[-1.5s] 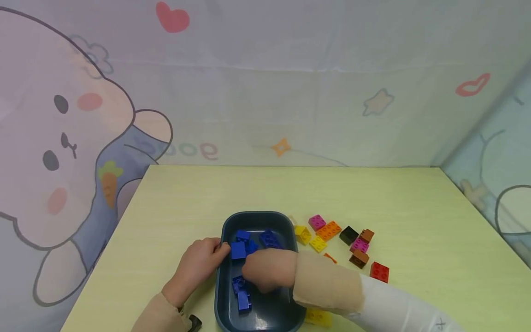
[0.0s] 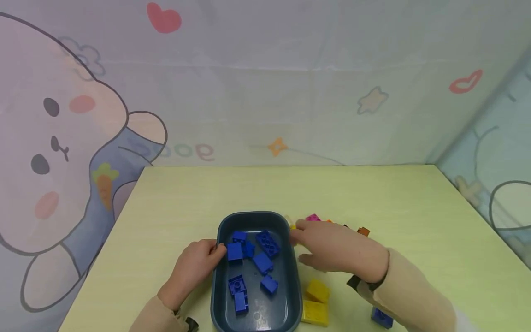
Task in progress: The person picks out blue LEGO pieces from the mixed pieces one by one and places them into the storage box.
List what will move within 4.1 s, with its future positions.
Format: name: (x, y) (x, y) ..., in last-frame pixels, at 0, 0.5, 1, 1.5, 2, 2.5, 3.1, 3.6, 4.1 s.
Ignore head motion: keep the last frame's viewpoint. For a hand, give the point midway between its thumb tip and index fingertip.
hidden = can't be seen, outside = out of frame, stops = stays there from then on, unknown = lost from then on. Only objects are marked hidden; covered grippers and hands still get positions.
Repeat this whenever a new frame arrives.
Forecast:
small dark blue square LEGO brick: (382, 317) (382, 317) (382, 317) (382, 317) (379, 315) (378, 312) (400, 272) (346, 254) (270, 247)
right hand: (302, 249) (365, 255) (375, 280) (367, 308) (365, 312) (366, 310) (389, 267) (341, 254) (281, 241)

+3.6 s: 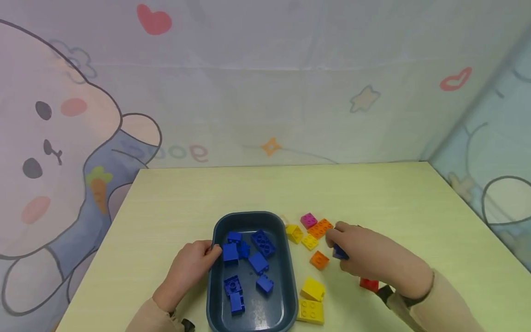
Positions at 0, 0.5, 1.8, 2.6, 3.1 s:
small dark blue square LEGO brick: (340, 252) (263, 245) hidden hidden hidden
right hand: (336, 252) (276, 240) (262, 293) (257, 291) (252, 287)

